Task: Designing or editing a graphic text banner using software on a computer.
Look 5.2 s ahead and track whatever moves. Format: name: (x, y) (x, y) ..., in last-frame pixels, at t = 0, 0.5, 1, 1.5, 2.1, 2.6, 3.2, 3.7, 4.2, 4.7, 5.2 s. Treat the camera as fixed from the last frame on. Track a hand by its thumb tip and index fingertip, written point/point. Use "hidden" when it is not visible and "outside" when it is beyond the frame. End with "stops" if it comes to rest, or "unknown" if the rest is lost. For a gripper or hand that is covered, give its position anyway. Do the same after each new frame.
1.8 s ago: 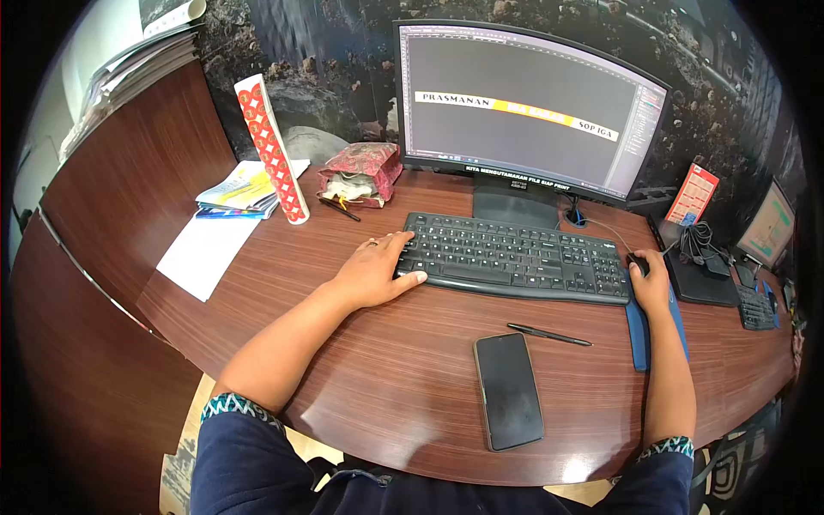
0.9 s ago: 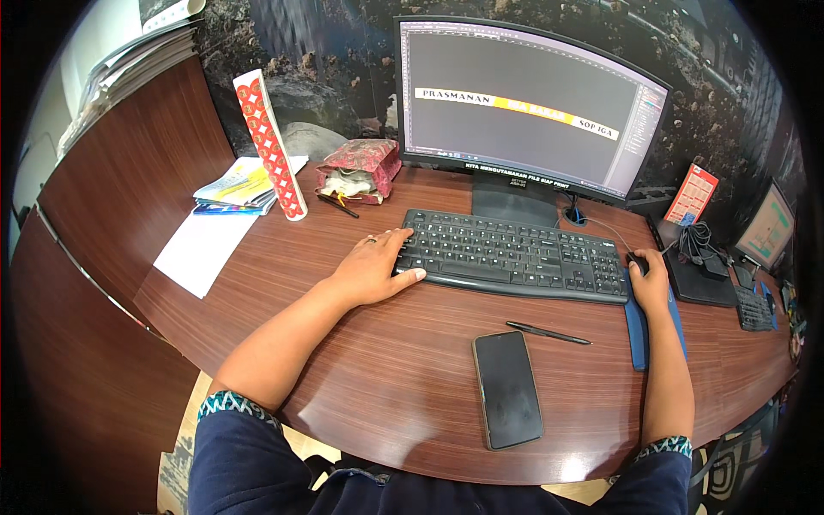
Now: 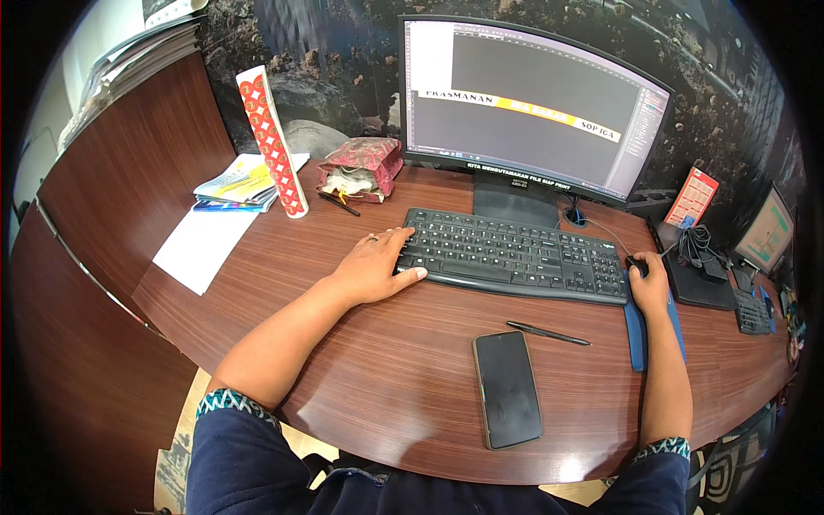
right hand: (635, 269)/(639, 258) (634, 269)/(638, 258) (637, 267)/(642, 257) (634, 266)/(638, 257) (631, 267)/(635, 257) (632, 267)/(636, 258) (634, 268)/(636, 260) (634, 267)/(636, 259) (631, 265)/(634, 256) (626, 278)/(624, 277) (636, 264)/(640, 261)

